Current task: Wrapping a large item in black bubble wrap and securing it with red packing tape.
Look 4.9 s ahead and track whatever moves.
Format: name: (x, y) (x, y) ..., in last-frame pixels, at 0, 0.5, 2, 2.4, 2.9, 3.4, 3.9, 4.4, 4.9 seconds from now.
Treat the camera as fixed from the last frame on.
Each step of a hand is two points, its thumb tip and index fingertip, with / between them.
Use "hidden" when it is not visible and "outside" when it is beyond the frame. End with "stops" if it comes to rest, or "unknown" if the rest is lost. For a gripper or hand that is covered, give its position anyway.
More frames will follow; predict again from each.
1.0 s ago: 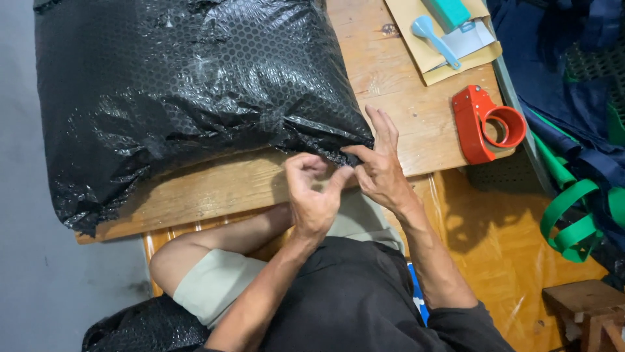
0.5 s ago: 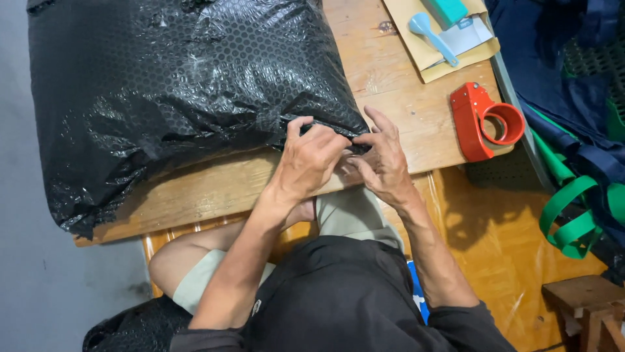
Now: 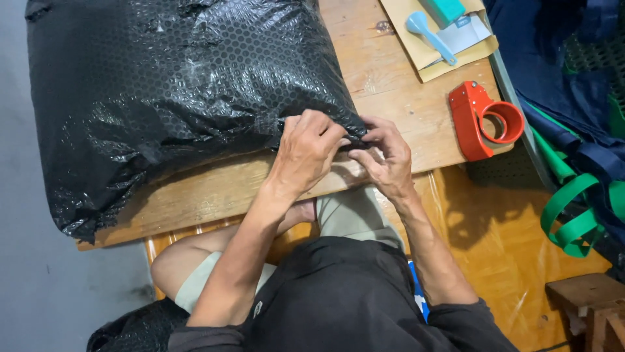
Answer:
left hand: (347, 138)/(337, 138) (352, 126)/(343, 122) (330, 134)/(342, 117) (327, 134)/(350, 119) (328, 136)/(350, 116) (327, 138)/(353, 118) (328, 139)/(349, 118) (333, 139)/(350, 118) (349, 139)/(346, 113)
right hand: (350, 149)/(362, 141) (351, 130)/(360, 130) (366, 115)/(365, 121) (354, 105)/(356, 118) (352, 127)/(364, 117) (370, 98)/(361, 115) (352, 100)/(356, 114) (348, 120)/(351, 122) (349, 120)/(354, 123)

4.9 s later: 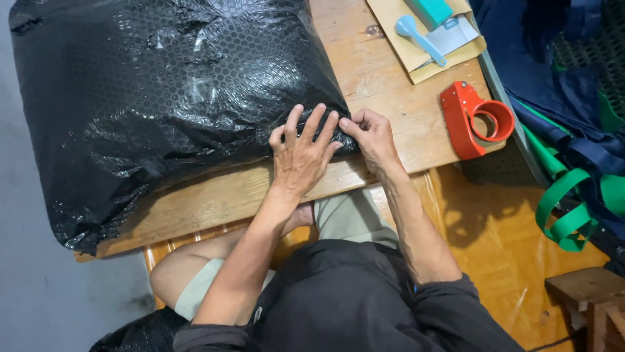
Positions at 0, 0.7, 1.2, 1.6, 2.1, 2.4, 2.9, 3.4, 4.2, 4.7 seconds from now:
large black bubble-wrapped package: (173, 95) (177, 95) (180, 94) (179, 93) (176, 93) (180, 92) (182, 94) stops
left hand: (341, 140)/(337, 114) (342, 139)/(337, 113) (342, 140)/(337, 114) (342, 136)/(340, 113) (339, 131)/(339, 112) (340, 132)/(339, 117) (344, 130)/(339, 124) (346, 145)/(342, 141) (345, 122)/(348, 111) (348, 120)/(344, 120)
right hand: (341, 120)/(346, 124) (355, 105)/(354, 124) (347, 98)/(350, 108) (354, 97)/(352, 107) (340, 135)/(352, 130) (345, 132)/(347, 131) (340, 146)/(343, 140) (334, 153)/(334, 146) (339, 143)/(342, 134) (354, 137)/(367, 129)

